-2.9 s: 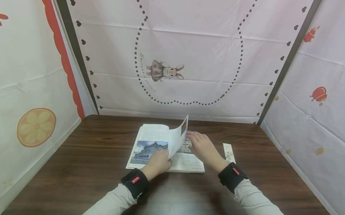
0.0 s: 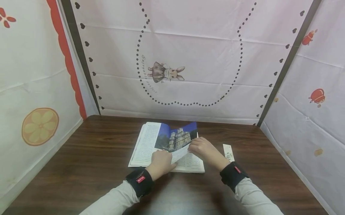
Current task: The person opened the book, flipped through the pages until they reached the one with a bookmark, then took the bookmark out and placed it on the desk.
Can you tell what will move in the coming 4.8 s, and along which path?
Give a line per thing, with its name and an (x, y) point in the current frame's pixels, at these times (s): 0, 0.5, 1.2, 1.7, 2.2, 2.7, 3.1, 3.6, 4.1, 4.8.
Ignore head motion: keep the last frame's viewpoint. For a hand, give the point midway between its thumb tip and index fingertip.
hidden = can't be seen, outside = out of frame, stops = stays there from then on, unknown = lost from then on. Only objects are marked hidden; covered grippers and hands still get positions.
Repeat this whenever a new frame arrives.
left hand: (165, 162) (162, 156) (143, 144) (159, 152) (159, 155) (164, 159) (164, 157) (158, 149) (149, 138) (159, 159)
right hand: (182, 150) (185, 146) (189, 165) (189, 166) (193, 160) (186, 148) (183, 145) (186, 153) (188, 167) (189, 167)

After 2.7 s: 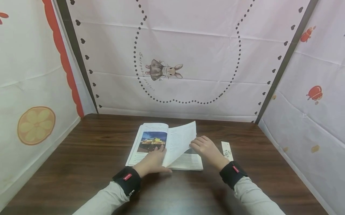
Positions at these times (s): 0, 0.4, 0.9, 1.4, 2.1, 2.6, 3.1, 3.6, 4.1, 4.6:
left hand: (162, 157) (162, 155) (156, 147) (147, 137) (158, 158) (158, 159) (160, 161) (164, 163) (161, 156) (153, 144)
right hand: (185, 146) (181, 144) (185, 151) (187, 165) (187, 165) (188, 164) (188, 160) (183, 149) (183, 142) (184, 158)

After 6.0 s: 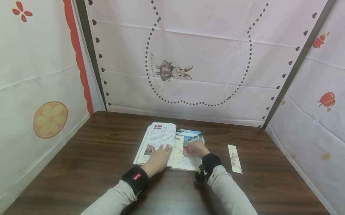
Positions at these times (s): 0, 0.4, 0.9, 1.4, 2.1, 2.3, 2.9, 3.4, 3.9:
cream bookmark with branch design: (179, 149) (178, 148) (196, 148) (217, 153) stops
left hand: (163, 151) (163, 152) (163, 151) (163, 151) (163, 151) (164, 151) (163, 151) (166, 154) (170, 158)
right hand: (178, 146) (173, 147) (193, 147) (213, 153) unknown

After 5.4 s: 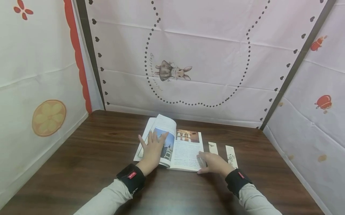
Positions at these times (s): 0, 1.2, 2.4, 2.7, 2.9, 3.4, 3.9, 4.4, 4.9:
left hand: (157, 140) (161, 152) (166, 150) (156, 138) (149, 137) (163, 155) (165, 154) (171, 160) (171, 152)
right hand: (190, 163) (193, 163) (183, 140) (189, 156) (190, 162) (190, 163) (192, 160) (186, 149) (179, 144)

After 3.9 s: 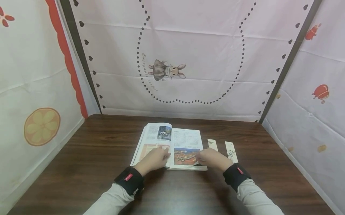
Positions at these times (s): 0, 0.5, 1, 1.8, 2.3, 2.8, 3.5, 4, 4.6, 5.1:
left hand: (163, 154) (169, 160) (169, 152) (151, 143) (163, 154) (161, 154) (166, 158) (165, 156) (160, 152) (151, 149)
right hand: (191, 160) (183, 149) (176, 143) (192, 158) (192, 164) (193, 162) (185, 147) (182, 145) (191, 157) (192, 163)

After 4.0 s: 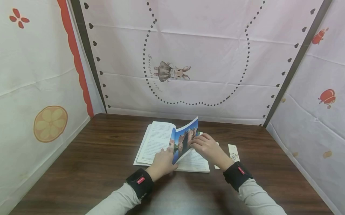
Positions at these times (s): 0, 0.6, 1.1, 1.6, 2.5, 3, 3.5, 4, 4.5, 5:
left hand: (168, 157) (164, 152) (155, 149) (152, 141) (163, 156) (165, 163) (170, 156) (160, 148) (157, 139) (164, 150)
right hand: (185, 145) (193, 158) (194, 164) (194, 164) (194, 164) (189, 153) (185, 146) (192, 157) (192, 160) (191, 160)

